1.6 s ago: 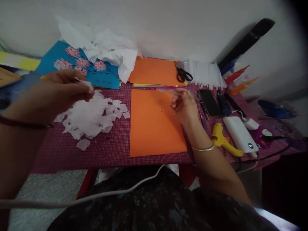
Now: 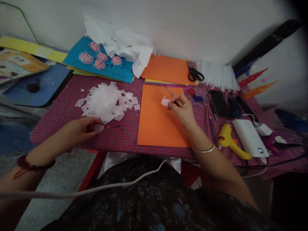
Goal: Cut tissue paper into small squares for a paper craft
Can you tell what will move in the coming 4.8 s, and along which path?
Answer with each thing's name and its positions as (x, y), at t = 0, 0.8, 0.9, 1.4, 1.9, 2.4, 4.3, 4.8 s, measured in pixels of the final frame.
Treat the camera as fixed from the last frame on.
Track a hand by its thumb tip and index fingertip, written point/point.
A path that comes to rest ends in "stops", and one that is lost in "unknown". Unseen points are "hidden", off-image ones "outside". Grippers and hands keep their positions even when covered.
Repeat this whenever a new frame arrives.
left hand: (100, 130)/(100, 127) (99, 114)/(96, 114) (98, 127)/(102, 125) (93, 119)/(93, 120) (100, 92)/(98, 87) (98, 119)/(99, 105) unknown

